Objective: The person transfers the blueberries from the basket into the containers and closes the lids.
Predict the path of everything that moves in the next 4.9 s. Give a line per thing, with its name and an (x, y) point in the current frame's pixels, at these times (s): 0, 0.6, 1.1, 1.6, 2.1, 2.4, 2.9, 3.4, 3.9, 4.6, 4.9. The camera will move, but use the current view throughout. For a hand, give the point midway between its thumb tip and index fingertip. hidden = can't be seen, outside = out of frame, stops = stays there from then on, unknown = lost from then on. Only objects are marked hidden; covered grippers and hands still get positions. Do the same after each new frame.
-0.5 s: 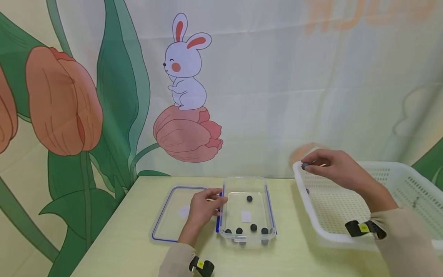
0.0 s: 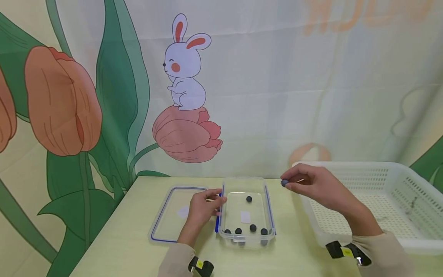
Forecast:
blueberry: (284, 182) (256, 216) (252, 230) (254, 233) (257, 236) stops
right hand: (280, 180) (253, 210) (249, 224) (248, 224) (255, 211) (269, 193) (295, 165) (303, 168) (303, 182) (302, 188) (301, 188)

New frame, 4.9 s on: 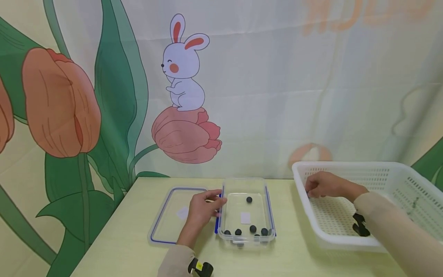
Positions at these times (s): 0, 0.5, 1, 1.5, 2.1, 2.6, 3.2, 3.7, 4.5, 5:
blueberry: (308, 193) (308, 192) (309, 171) (294, 165) (260, 200) (249, 222) (250, 231) hidden hidden hidden
left hand: (224, 190) (224, 190) (224, 190) (224, 190) (224, 190) (224, 190) (224, 190) (222, 188) (180, 183) (165, 199)
right hand: (302, 189) (301, 187) (301, 167) (289, 164) (258, 195) (245, 217) (246, 224) (243, 220) (199, 207) (193, 215)

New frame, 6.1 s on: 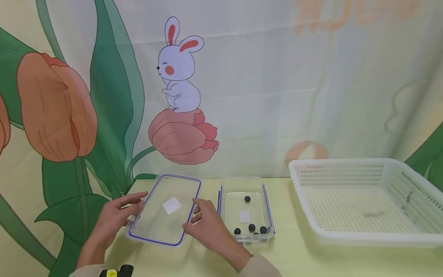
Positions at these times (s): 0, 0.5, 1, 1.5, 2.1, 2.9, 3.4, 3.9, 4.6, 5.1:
clear lid with blue seal: (168, 208) (197, 190) (233, 175) (242, 166) (243, 173) (244, 194) (244, 201) (239, 204) stops
left hand: (151, 193) (175, 179) (205, 163) (213, 166) (216, 166) (222, 183) (223, 191) (219, 192) (217, 194) (216, 193)
right hand: (191, 206) (220, 189) (258, 168) (262, 169) (264, 164) (261, 180) (261, 190) stops

